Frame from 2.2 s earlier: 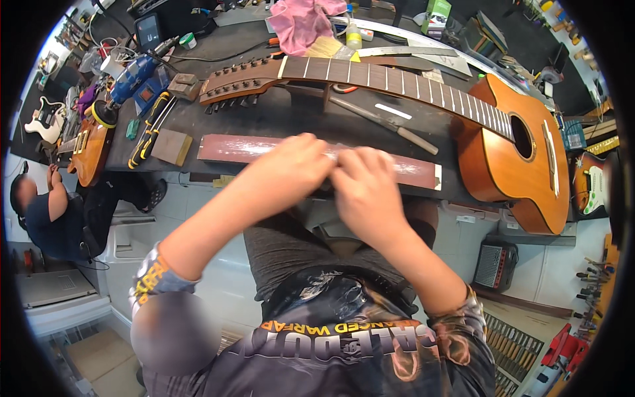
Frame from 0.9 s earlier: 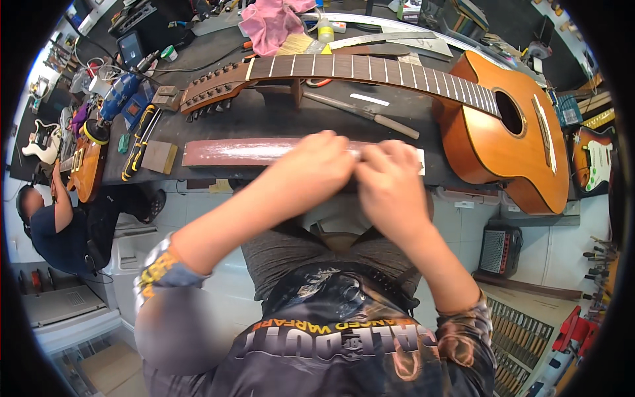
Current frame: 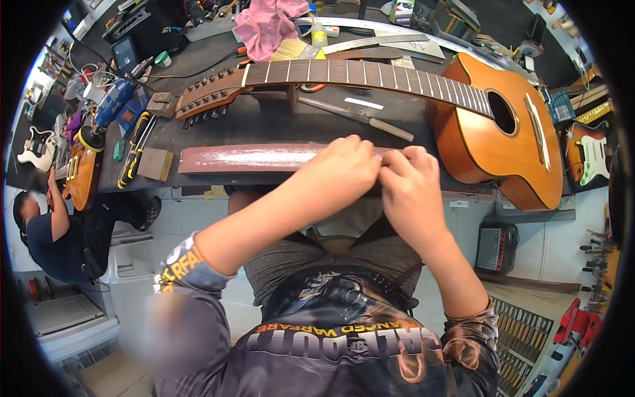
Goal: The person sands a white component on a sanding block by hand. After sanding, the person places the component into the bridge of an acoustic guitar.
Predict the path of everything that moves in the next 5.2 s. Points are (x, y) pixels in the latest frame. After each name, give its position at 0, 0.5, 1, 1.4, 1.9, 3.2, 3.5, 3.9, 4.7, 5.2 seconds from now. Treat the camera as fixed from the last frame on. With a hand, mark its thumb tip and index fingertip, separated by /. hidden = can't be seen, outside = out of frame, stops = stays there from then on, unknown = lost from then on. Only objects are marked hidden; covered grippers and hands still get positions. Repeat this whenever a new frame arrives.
thin white guitar saddle: (287, 157) (253, 158) (342, 158) (274, 157) (286, 156) hidden hidden hidden (283, 213) (332, 241)
left hand: (354, 176)/(354, 169) (237, 177)/(243, 166) (321, 175)/(324, 166) (262, 179)/(264, 169) (271, 175)/(272, 166) (362, 174)/(359, 168) (245, 176)/(245, 165) (356, 173)/(356, 166) (273, 214)/(271, 209) (325, 235)/(327, 232)
right hand: (383, 183)/(381, 174) (267, 180)/(269, 172) (352, 182)/(347, 171) (292, 188)/(293, 180) (302, 191)/(303, 182) (398, 187)/(387, 170) (276, 183)/(276, 177) (388, 187)/(380, 170) (280, 222)/(283, 209) (330, 243)/(338, 241)

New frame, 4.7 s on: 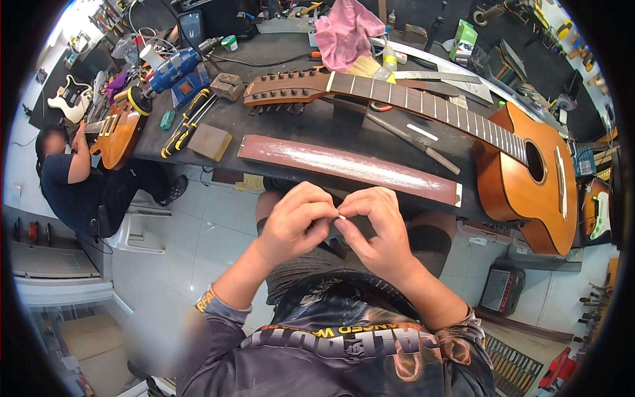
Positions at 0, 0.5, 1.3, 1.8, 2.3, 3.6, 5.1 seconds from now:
thin white guitar saddle: (340, 216) (381, 249) (403, 260) (403, 254) (409, 242) (410, 191) (356, 173)
left hand: (327, 216)/(332, 210) (371, 244)/(379, 240) (395, 255)/(409, 243) (395, 248)/(407, 239) (395, 245)/(404, 239) (395, 198)/(406, 192) (336, 184)/(343, 177)
right hand: (335, 224)/(343, 212) (379, 251)/(391, 249) (398, 260)/(413, 254) (395, 259)/(409, 249) (412, 244)/(416, 236) (408, 227)/(407, 218) (370, 200)/(367, 183)

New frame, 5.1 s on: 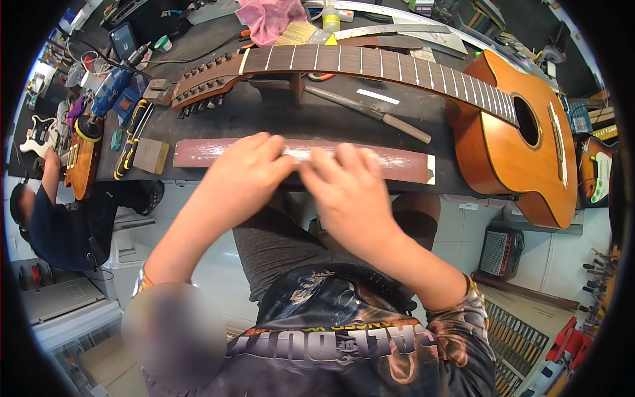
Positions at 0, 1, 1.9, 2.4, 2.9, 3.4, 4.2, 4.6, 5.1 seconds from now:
thin white guitar saddle: (297, 159) (373, 161) (372, 160) (368, 158) (367, 158) (366, 158) (253, 152) (260, 152) (269, 151)
left hand: (276, 176)/(281, 168) (342, 173)/(347, 167) (351, 167)/(351, 163) (336, 173)/(340, 165) (286, 172)/(292, 159) (339, 168)/(341, 161) (236, 169)/(244, 156) (355, 171)/(356, 163) (248, 165)/(254, 154)
right hand: (319, 188)/(312, 168) (380, 189)/(370, 167) (391, 188)/(383, 164) (375, 188)/(368, 167) (320, 183)/(317, 168) (388, 181)/(382, 162) (275, 181)/(271, 158) (394, 185)/(389, 163) (286, 176)/(288, 156)

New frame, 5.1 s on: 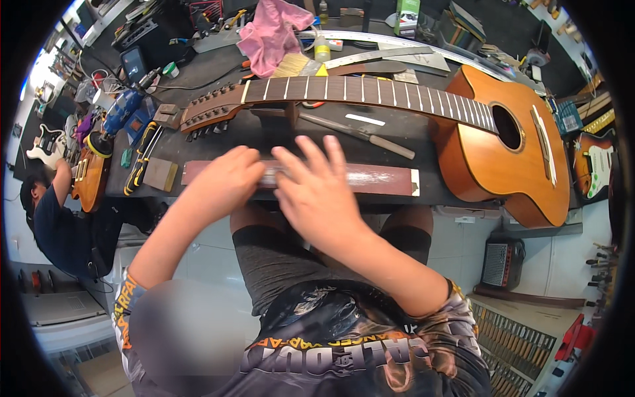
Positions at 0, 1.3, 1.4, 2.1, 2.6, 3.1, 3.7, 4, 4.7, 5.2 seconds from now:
thin white guitar saddle: (271, 171) (282, 168) (252, 165) (357, 168) (294, 167) (371, 175) (313, 170) stops
left hand: (252, 184)/(257, 174) (262, 178)/(268, 168) (236, 178)/(242, 166) (332, 177)/(337, 167) (272, 179)/(277, 168) (341, 177)/(346, 171) (290, 179)/(297, 169) (328, 179)/(330, 172) (343, 186)/(345, 177) (289, 193)/(295, 181)
right hand: (286, 193)/(288, 176) (298, 189)/(295, 169) (270, 190)/(269, 169) (372, 193)/(369, 171) (311, 190)/(307, 173) (381, 191)/(376, 174) (329, 192)/(326, 174) (366, 193)/(359, 173) (379, 195)/(374, 180) (327, 207)/(323, 187)

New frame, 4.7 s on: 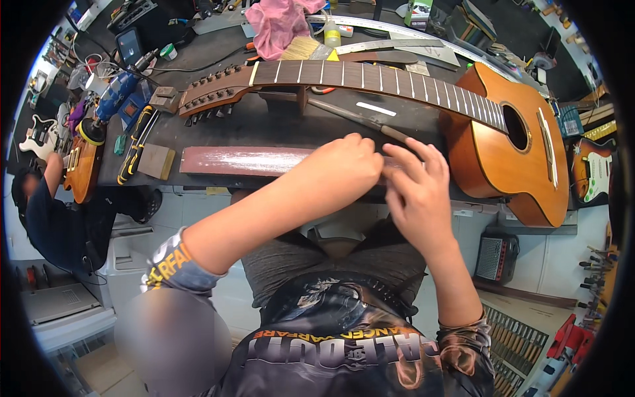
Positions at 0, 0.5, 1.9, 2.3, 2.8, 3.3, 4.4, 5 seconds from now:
thin white guitar saddle: (321, 161) (320, 162) (277, 160) (290, 176) (308, 199) (330, 227) (343, 252) (348, 246)
left hand: (354, 177)/(356, 168) (297, 182)/(304, 170) (259, 173)/(265, 164) (322, 170)/(326, 162) (259, 201)/(262, 193) (324, 226)/(327, 219) (338, 248)/(338, 239) (354, 243)/(353, 238)
right hand: (390, 188)/(386, 172) (336, 198)/(333, 178) (297, 188)/(292, 168) (360, 189)/(354, 166) (276, 219)/(281, 196) (327, 229)/(336, 224) (339, 253)/(348, 246) (363, 226)/(346, 233)

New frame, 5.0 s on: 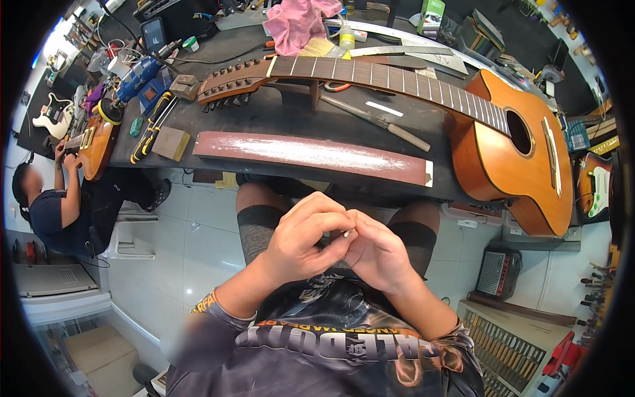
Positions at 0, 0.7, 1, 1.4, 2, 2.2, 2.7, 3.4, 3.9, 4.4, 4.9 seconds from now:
thin white guitar saddle: (347, 233) (350, 239) (358, 199) (363, 162) (363, 159) (367, 159) (338, 155) (372, 161) (371, 159) (277, 148) (346, 155)
left hand: (353, 231)/(352, 223) (352, 237)/(352, 230) (338, 202)/(343, 195) (343, 164)/(350, 156) (341, 164)/(344, 158) (344, 165)/(346, 159) (314, 165)/(315, 159) (345, 173)/(349, 165) (343, 169)/(345, 163) (261, 161)/(267, 151) (323, 168)/(325, 162)
right hand: (363, 215)/(346, 222) (357, 219)/(344, 228) (370, 202)/(372, 202) (376, 173)/(377, 164) (376, 180)/(374, 163) (379, 181)/(374, 164) (346, 183)/(344, 163) (378, 194)/(371, 166) (374, 189)/(368, 164) (292, 175)/(291, 161) (352, 183)/(350, 162)

